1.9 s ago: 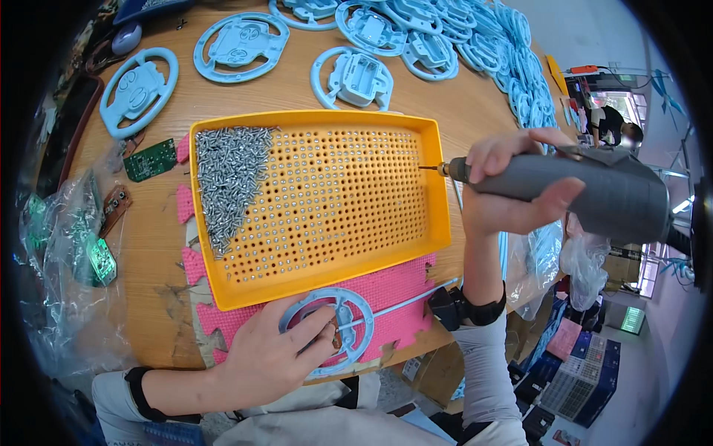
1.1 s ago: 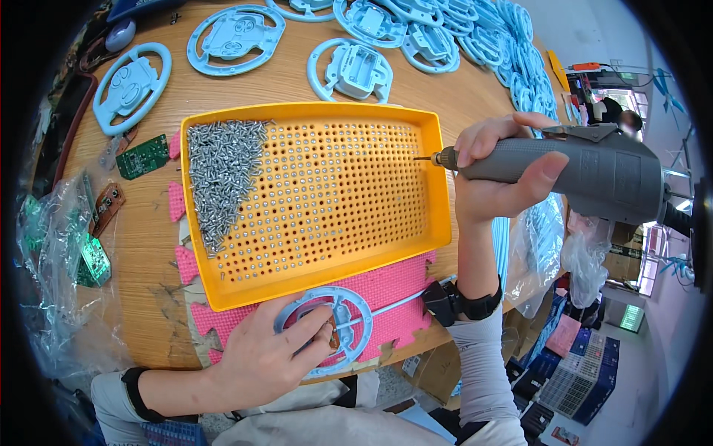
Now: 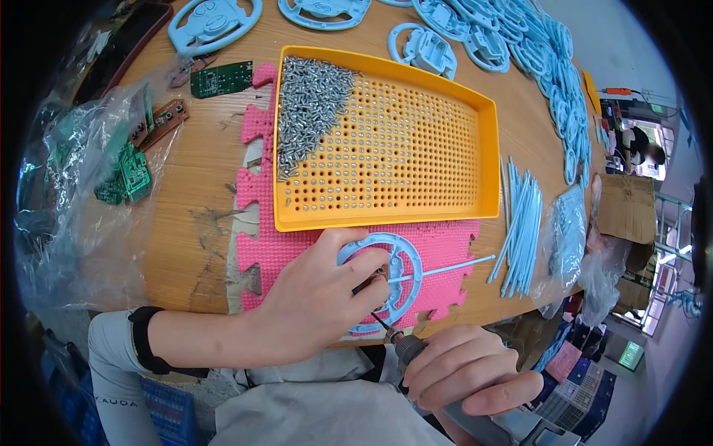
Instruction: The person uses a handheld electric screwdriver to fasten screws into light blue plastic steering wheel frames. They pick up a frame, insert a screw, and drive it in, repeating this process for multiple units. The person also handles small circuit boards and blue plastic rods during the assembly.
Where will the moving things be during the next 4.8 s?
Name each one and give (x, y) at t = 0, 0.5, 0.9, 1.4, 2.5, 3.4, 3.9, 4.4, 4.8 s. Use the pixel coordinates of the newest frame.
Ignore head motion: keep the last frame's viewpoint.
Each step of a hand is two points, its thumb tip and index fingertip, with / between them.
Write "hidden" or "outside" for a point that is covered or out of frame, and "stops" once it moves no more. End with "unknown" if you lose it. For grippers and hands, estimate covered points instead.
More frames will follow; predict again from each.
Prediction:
grey electric screwdriver: (474, 401) (455, 402) (459, 402) (625, 194) (625, 270) (466, 397) (497, 389) (608, 154) (598, 148)
right hand: (474, 420)/(472, 400) outside/(463, 414) (431, 436)/(452, 405) (637, 220)/(608, 141) (634, 339)/(641, 237) (435, 414)/(462, 391) (511, 432)/(514, 400) (620, 158)/(573, 100) (601, 140)/(556, 93)

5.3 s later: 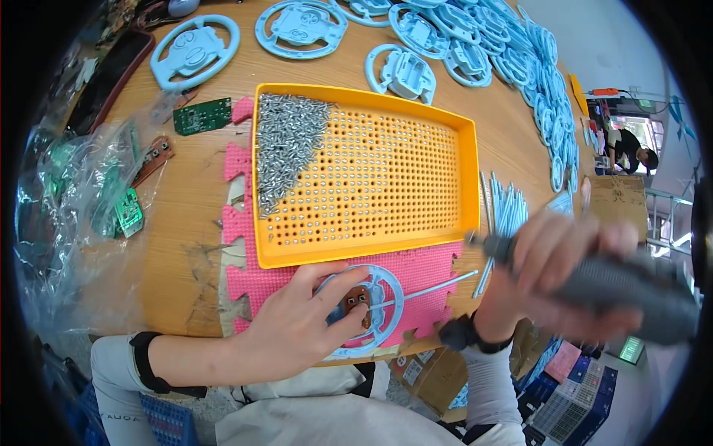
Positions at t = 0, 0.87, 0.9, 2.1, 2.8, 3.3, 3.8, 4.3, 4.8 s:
grey electric screwdriver: (596, 284) (500, 403) (504, 408) (575, 303) stops
blue steering wheel frame with circuit board and rod: (358, 311) (361, 313) (362, 313) (347, 304) (341, 289) (337, 278) (342, 321) (353, 334) (353, 334)
blue steering wheel cover: hidden hidden hidden hidden hidden hidden (508, 139) (477, 325) (376, 364)
heap of blue steering wheel shells: hidden hidden hidden (585, 125) (546, 101) (524, 115) (525, 106) stops
left hand: (350, 335)/(359, 310) (357, 330)/(359, 311) (357, 330)/(359, 310) (314, 333)/(329, 310) (299, 352)/(300, 320) (306, 338)/(318, 309) (325, 331)/(334, 292) (393, 395)/(428, 393) (341, 362)/(365, 319)
right hand: (630, 344)/(622, 236) outside/(447, 348) outside/(447, 345) (559, 129)/(568, 129) (536, 108)/(549, 106) (510, 105)/(518, 91) (498, 148)/(511, 123) (481, 339)/(483, 285) (367, 384)/(396, 351)

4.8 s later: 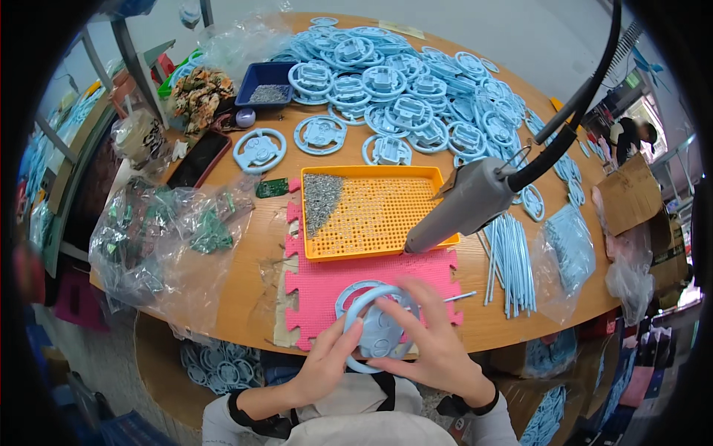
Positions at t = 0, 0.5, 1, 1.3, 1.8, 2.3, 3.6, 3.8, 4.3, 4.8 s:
blue steering wheel frame with circuit board and rod: (362, 307) (362, 307) (362, 307) (362, 307) (363, 321) (363, 319) (362, 320) (360, 319) (369, 316) (361, 315)
blue steering wheel cover: (381, 329) (386, 323) (391, 320) (380, 314) (372, 319) (373, 317) (371, 322) (369, 324) (373, 316) (363, 328)
left hand: (353, 322)/(374, 303) (367, 339)/(383, 332) (371, 334)/(378, 333) (326, 328)/(334, 309) (343, 327)/(350, 299) (353, 328)/(356, 298) (364, 334)/(360, 298) (362, 340)/(360, 308) (365, 324)/(366, 296) (373, 329)/(373, 309)
right hand: (380, 355)/(385, 300) (382, 359)/(378, 294) (384, 353)/(388, 290) (384, 340)/(376, 297) (376, 339)/(365, 300) (378, 341)/(363, 301) (362, 354)/(346, 288) (359, 356)/(341, 295) (392, 317)/(388, 274) (387, 337)/(381, 313)

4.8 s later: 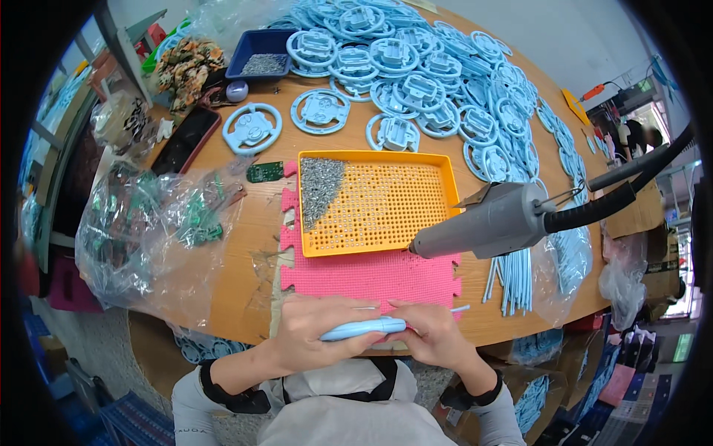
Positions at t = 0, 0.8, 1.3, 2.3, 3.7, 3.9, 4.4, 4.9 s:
grey electric screwdriver: (487, 224) (512, 231) (516, 147) (511, 153) (440, 270) (436, 269) (426, 263) (503, 196)
blue steering wheel frame with circuit board and rod: (363, 326) (374, 297) (372, 287) (372, 287) (375, 299) (376, 298) (375, 299) (369, 293)
left hand: (374, 336)/(374, 315) (381, 346)/(413, 328) (390, 329)/(410, 305) (392, 329)/(407, 304) (384, 341)/(405, 324) (385, 340)/(406, 322) (385, 340)/(399, 328) (384, 333)/(399, 315)
right hand: (386, 337)/(381, 314) (478, 263)/(479, 222) (514, 148)/(491, 128) (507, 152)/(482, 135) (459, 310)/(453, 263) (446, 308)/(452, 267) (418, 293)/(422, 277) (535, 221)/(500, 176)

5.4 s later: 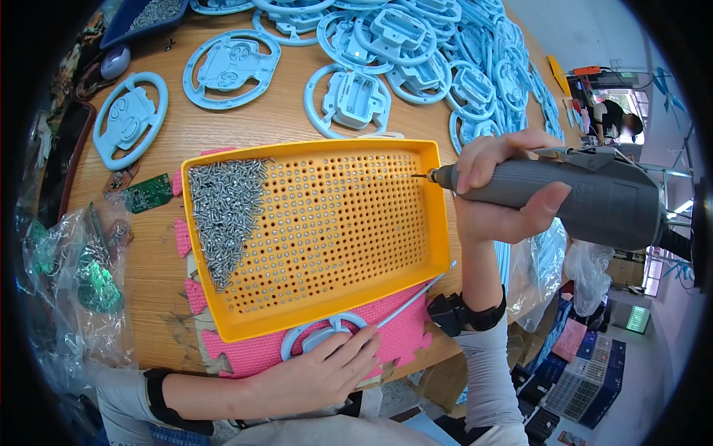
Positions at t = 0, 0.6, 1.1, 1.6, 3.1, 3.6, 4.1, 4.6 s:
grey electric screwdriver: (563, 195) (581, 302) (452, 443) (426, 443) (555, 195) (554, 190) (458, 440) outside
blue steering wheel frame with circuit board and rod: (325, 345) (325, 339) (326, 335) (328, 334) (325, 340) (325, 340) (338, 335) (339, 332)
right hand: (574, 193)/(509, 126) (622, 352)/(611, 255) outside/(438, 438) outside/(404, 443) (562, 192)/(495, 123) (558, 188)/(489, 123) outside (349, 438)/(355, 427)

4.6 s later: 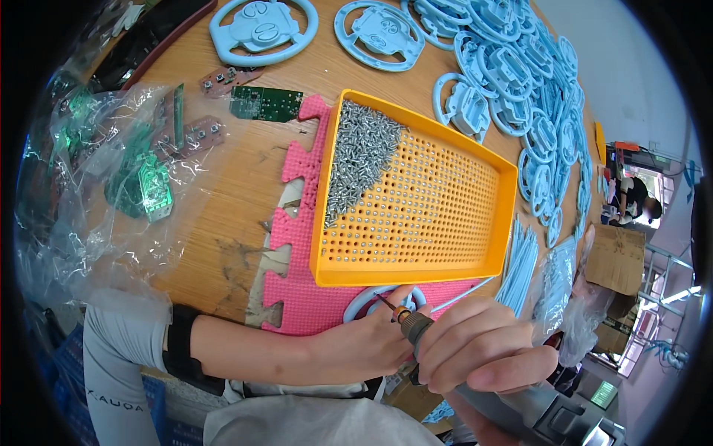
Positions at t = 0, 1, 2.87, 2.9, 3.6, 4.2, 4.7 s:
grey electric screwdriver: (501, 390) (594, 301) (423, 420) (426, 420) (604, 250) (598, 229) (609, 251)
left hand: (394, 350)/(392, 336) (387, 357)/(404, 336) (383, 364)/(388, 356) (383, 364)/(387, 356) (387, 352)/(418, 328) stops
right hand: (458, 388)/(470, 374) (609, 365)/(603, 261) (421, 441)/(414, 423) (420, 439)/(413, 421) (618, 285)/(593, 193) (606, 256)/(570, 168) (624, 283)/(604, 184)

